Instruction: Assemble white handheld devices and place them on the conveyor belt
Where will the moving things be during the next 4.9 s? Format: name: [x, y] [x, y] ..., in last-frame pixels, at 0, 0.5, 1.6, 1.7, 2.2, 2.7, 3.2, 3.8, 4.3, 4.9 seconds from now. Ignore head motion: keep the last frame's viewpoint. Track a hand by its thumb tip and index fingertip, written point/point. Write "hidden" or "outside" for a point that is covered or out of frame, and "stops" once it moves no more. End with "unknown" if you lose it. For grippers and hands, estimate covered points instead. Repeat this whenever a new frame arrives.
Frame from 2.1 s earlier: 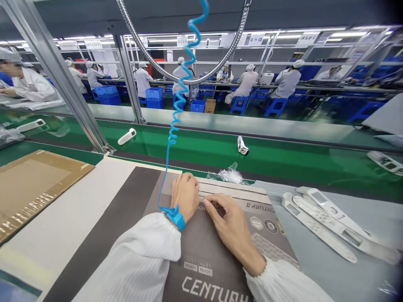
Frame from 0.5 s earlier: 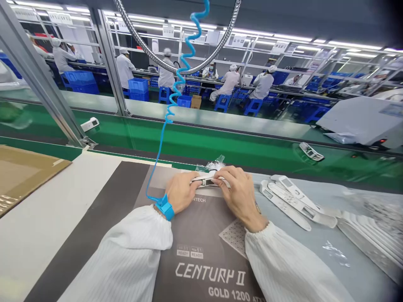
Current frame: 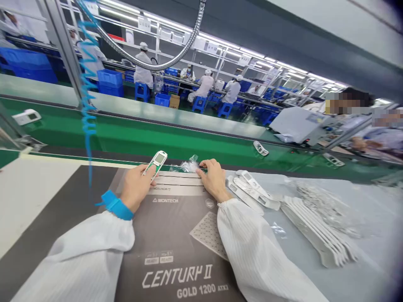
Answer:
white device body with circuit board: [155, 165] [161, 166] [207, 186] [206, 183] [193, 177] [136, 136] [16, 122] stops
white plastic front cover: [244, 195] [246, 197] hidden hidden [182, 179] [139, 135] [127, 133] stops
left hand: [157, 165]/[158, 172] [170, 168]/[164, 167] [195, 202]/[184, 192] [190, 196]/[179, 193] [190, 182]/[188, 172] [130, 143]/[131, 136] [144, 161]/[142, 159] [157, 179]/[159, 178] stops
right hand: [201, 168]/[201, 167] [232, 179]/[230, 179] [209, 163]/[201, 178] [208, 162]/[199, 175] [186, 171]/[182, 175] [187, 170]/[182, 171] [181, 178]/[182, 172] stops

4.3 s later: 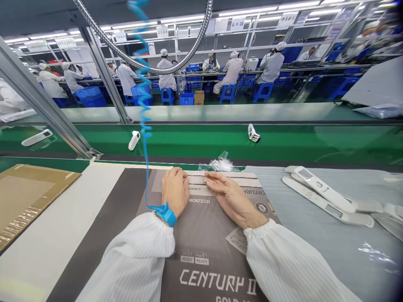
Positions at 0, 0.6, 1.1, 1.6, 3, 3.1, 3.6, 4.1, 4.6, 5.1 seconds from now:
white device body with circuit board: [253, 133] [253, 133] [253, 133] [253, 133] [205, 176] [206, 179] [183, 166] [183, 169] [191, 170] [198, 167]
white plastic front cover: [321, 188] [321, 188] [321, 188] [321, 188] [321, 188] [321, 188] [321, 188] [312, 182] [219, 171] [210, 175]
left hand: [186, 180]/[188, 179] [186, 179]/[188, 179] [186, 179]/[188, 178] [186, 179]/[189, 178] [202, 182]/[206, 179] [205, 183]/[208, 182] [183, 170]/[185, 174] [188, 169]/[189, 175] [205, 172]/[197, 172] [197, 172]/[199, 166]
right hand: [207, 181]/[210, 174] [208, 182]/[210, 174] [207, 181]/[209, 174] [207, 182]/[209, 175] [218, 171]/[217, 164] [219, 175]/[220, 173] [229, 164]/[229, 167] [320, 185]/[319, 187] [219, 169]/[226, 166] [215, 175]/[211, 165]

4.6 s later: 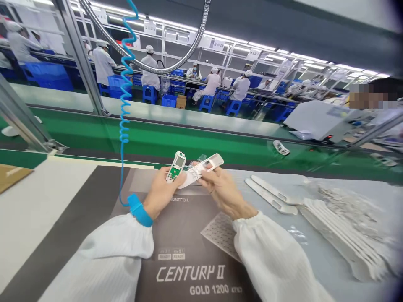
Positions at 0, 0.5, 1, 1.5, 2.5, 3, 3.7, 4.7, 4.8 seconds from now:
white device body with circuit board: [176, 169] [188, 164] [214, 169] [215, 172] [83, 139] [51, 131] stops
white plastic front cover: [201, 170] [194, 173] [206, 173] hidden hidden [116, 137] stops
left hand: [187, 172]/[179, 172] [180, 171]/[181, 165] [193, 181]/[194, 172] [194, 186]/[187, 171] unknown
right hand: [200, 169]/[206, 167] [196, 174]/[193, 165] [207, 167]/[195, 168] [207, 166]/[194, 170] [196, 172]/[194, 173] [191, 177]/[191, 174] [188, 183]/[190, 175] stops

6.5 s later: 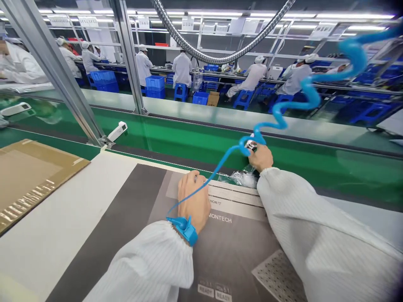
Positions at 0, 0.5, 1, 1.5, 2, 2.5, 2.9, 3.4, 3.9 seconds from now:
white device body with circuit board: [251, 145] [238, 177] [233, 199] [201, 174] [218, 177] [219, 185] [232, 186] [232, 170] [290, 213]
white plastic front cover: [370, 250] [370, 250] [370, 250] [370, 250] [370, 250] [362, 244] [242, 218] [259, 194] [270, 205]
left hand: [204, 186]/[207, 182] [225, 186]/[218, 170] [221, 195]/[222, 191] [202, 172]/[199, 177] [211, 168]/[206, 170] [222, 175]/[210, 175] [234, 189]/[216, 182] [207, 171]/[205, 166] [250, 214]/[242, 198]
right hand: [249, 150]/[250, 144] [262, 157]/[253, 162] [247, 193]/[246, 195] [253, 173]/[254, 174] [259, 179]/[259, 176] [371, 215]/[388, 225] [243, 215]/[226, 200] [249, 196]/[243, 184] [277, 184]/[259, 189]

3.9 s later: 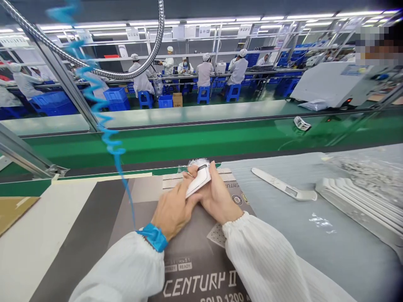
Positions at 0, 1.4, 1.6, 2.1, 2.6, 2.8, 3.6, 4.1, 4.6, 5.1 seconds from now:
white device body with circuit board: [198, 180] [136, 147] [40, 156] stops
white plastic front cover: [201, 179] [136, 147] [40, 156] stops
left hand: [196, 191]/[193, 181] [134, 159]/[133, 152] [140, 165]/[138, 160] [175, 187]/[178, 184] stops
right hand: [210, 161]/[198, 169] [190, 171]/[188, 172] [187, 175]/[187, 173] [183, 186]/[185, 176] stops

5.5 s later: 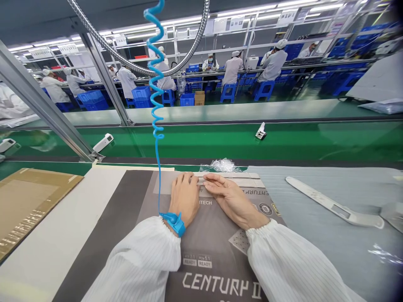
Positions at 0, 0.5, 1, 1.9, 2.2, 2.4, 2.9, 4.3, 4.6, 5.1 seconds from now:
white device body with circuit board: [261, 131] [261, 131] [261, 131] [261, 131] [226, 133] [218, 134] [195, 164] [167, 170] [184, 166] [215, 178]
white plastic front cover: [329, 203] [329, 203] [329, 203] [329, 203] hidden hidden hidden [319, 194] [217, 187] [211, 184]
left hand: [198, 185]/[199, 182] [198, 185]/[199, 182] [198, 185]/[199, 182] [198, 186]/[199, 183] [197, 186]/[199, 184] [196, 186]/[199, 184] [197, 172]/[192, 161] [191, 165]/[187, 165] [188, 163]/[192, 160] [204, 185]/[206, 178]
right hand: [206, 186]/[208, 177] [206, 186]/[208, 177] [206, 185]/[208, 177] [218, 168]/[217, 166] unknown

